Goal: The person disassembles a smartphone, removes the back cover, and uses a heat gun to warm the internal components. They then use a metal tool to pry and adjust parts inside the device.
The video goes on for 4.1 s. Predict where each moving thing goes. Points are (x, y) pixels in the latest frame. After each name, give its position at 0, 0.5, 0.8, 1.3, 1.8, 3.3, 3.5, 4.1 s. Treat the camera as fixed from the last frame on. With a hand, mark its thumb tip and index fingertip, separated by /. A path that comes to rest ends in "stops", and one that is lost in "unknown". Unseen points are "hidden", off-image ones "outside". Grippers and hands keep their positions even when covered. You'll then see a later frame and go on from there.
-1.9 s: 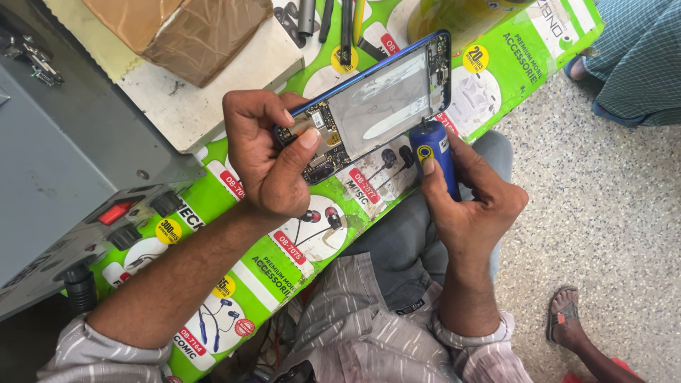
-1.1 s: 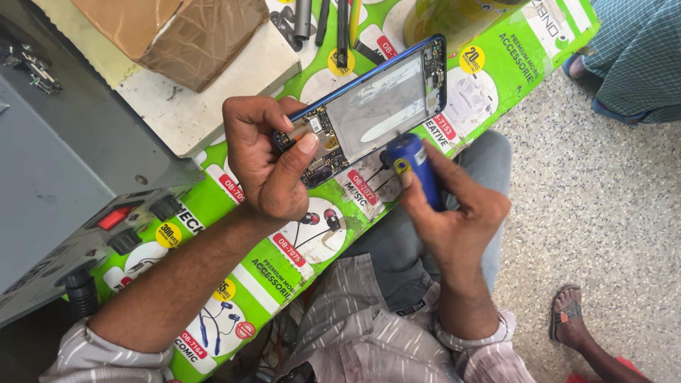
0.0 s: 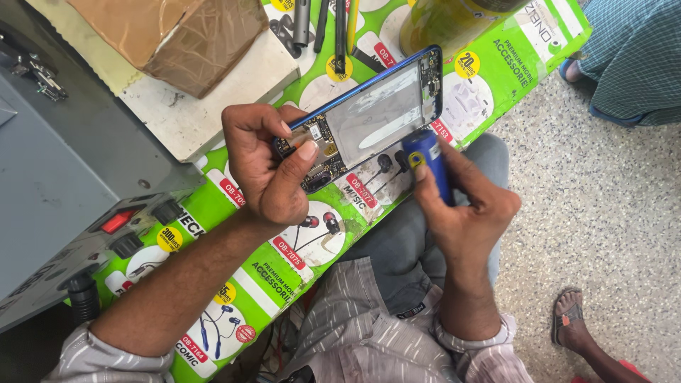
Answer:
opened blue smartphone: (360, 119) (360, 117) (361, 116) (365, 115) (360, 119) (367, 123) (339, 131) (364, 147)
blue handheld rotary tool: (430, 169) (433, 168) (445, 165) (512, 129) (473, 68) (471, 82) stops
long metal tweezers: hidden hidden hidden hidden hidden hidden (433, 191) (561, 144)
left hand: (306, 143)/(280, 130) (305, 142)/(279, 129) (305, 141)/(281, 126) (303, 138)/(281, 119) (303, 139)/(283, 114) (293, 147)/(288, 136) (297, 133)/(293, 101) (334, 154)/(309, 134)
right hand: (422, 169)/(445, 140) (424, 169)/(449, 139) (437, 164)/(460, 135) (526, 105)/(531, 87) (497, 49)/(530, 24) (399, 163)/(400, 137) (444, 206)/(437, 170) (524, 151)/(537, 138)

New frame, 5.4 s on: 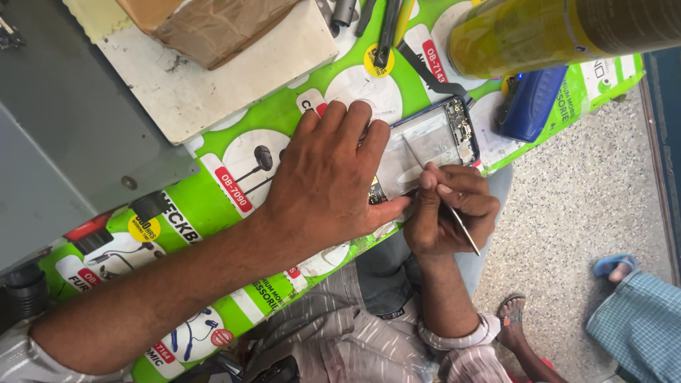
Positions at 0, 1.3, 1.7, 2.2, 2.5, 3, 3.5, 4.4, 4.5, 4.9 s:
long metal tweezers: (442, 196) (426, 197) (431, 194) (428, 196) (437, 195) (436, 197) (443, 194) (434, 193) (424, 196) (426, 199)
right hand: (429, 173)/(449, 194) (414, 172)/(433, 200) (422, 167)/(436, 203) (415, 172)/(434, 203) (427, 170)/(441, 204) (425, 172)/(441, 205) (430, 170)/(444, 202) (419, 169)/(436, 200) stops

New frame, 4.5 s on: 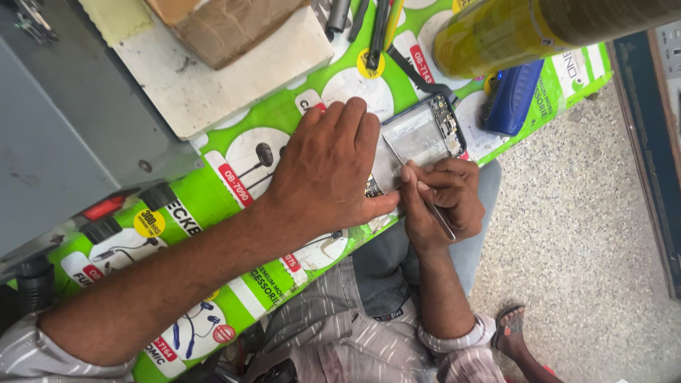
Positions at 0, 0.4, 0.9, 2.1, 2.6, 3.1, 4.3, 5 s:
long metal tweezers: (419, 188) (421, 191) (421, 186) (429, 190) (429, 183) (429, 181) (478, 116) (421, 46)
left hand: (394, 198)/(366, 134) (394, 197)/(364, 135) (394, 198)/(364, 134) (398, 197)/(365, 132) (396, 196)/(363, 137) (397, 196)/(364, 134) (406, 197)/(382, 116) (375, 100)/(347, 102)
right hand: (410, 164)/(430, 194) (411, 164)/(427, 192) (411, 163)/(430, 193) (416, 164)/(434, 195) (415, 157)/(434, 195) (419, 156)/(434, 190) (474, 99)/(496, 74) (532, 116)/(525, 103)

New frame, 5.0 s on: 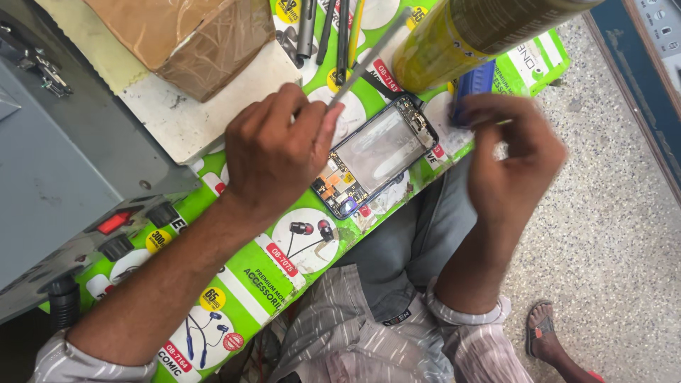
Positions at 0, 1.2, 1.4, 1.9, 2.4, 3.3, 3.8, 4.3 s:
opened blue smartphone: (372, 156) (372, 161) (368, 162) (376, 140) (380, 141) stops
blue handheld rotary tool: (472, 90) (498, 154) (448, 170) (408, 165) (412, 172) (420, 168) (416, 173) (415, 172)
long metal tweezers: (362, 67) (343, 81) stops
left hand: (338, 116)/(314, 120) (359, 180)/(346, 138) (351, 161)/(354, 134) (351, 158)/(357, 114) (350, 178)/(376, 123) (347, 182)/(384, 123) stops
right hand: (478, 114)/(470, 105) (513, 169)/(476, 118) (458, 167)/(431, 142) (398, 174)/(411, 143) (399, 180)/(421, 139) (401, 175)/(430, 133) stops

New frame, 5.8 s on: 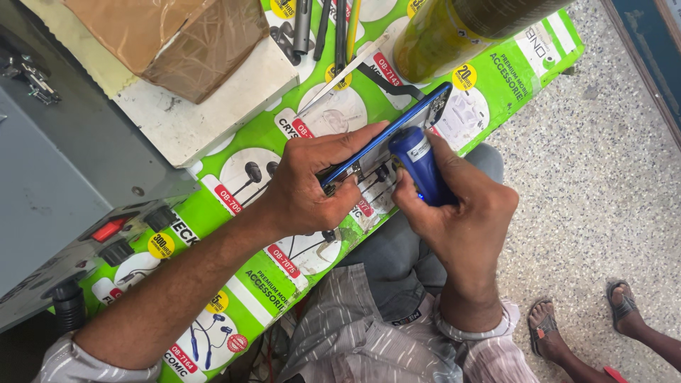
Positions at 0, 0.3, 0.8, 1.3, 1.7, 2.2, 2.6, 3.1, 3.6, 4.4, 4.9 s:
blue handheld rotary tool: (421, 167) (419, 168) (433, 159) (443, 153) (437, 160) (445, 156) (446, 161) (444, 161) (436, 167) (446, 161) (437, 165)
right hand: (403, 172)/(433, 130) (403, 175)/(430, 134) (420, 162)/(449, 125) (424, 158)/(454, 123) (418, 166)/(447, 127) (424, 162)/(453, 124) (429, 163)/(459, 126) (423, 166)/(455, 127) (418, 173)/(448, 133) (423, 167)/(456, 128) (420, 170)/(451, 131)

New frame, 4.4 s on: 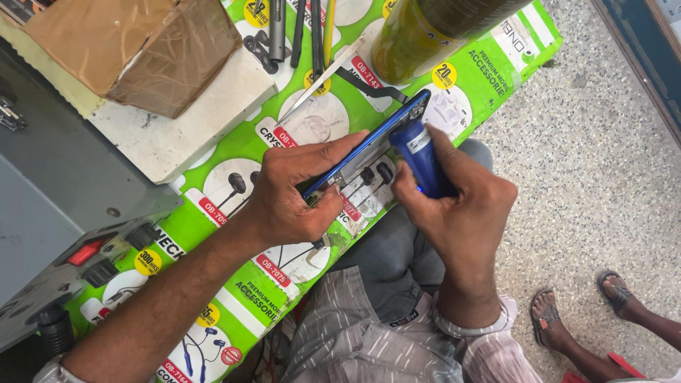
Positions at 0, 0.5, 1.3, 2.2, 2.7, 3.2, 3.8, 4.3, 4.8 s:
blue handheld rotary tool: (422, 161) (415, 164) (419, 161) (405, 169) (401, 172) (398, 172) (395, 177) stops
right hand: (401, 167)/(430, 126) (398, 171)/(425, 130) (399, 168)/(427, 127) (386, 179)/(409, 139) (384, 182)/(407, 141) (381, 182)/(403, 141) (377, 187)/(398, 144) (377, 190)/(395, 147) (374, 189)/(394, 150)

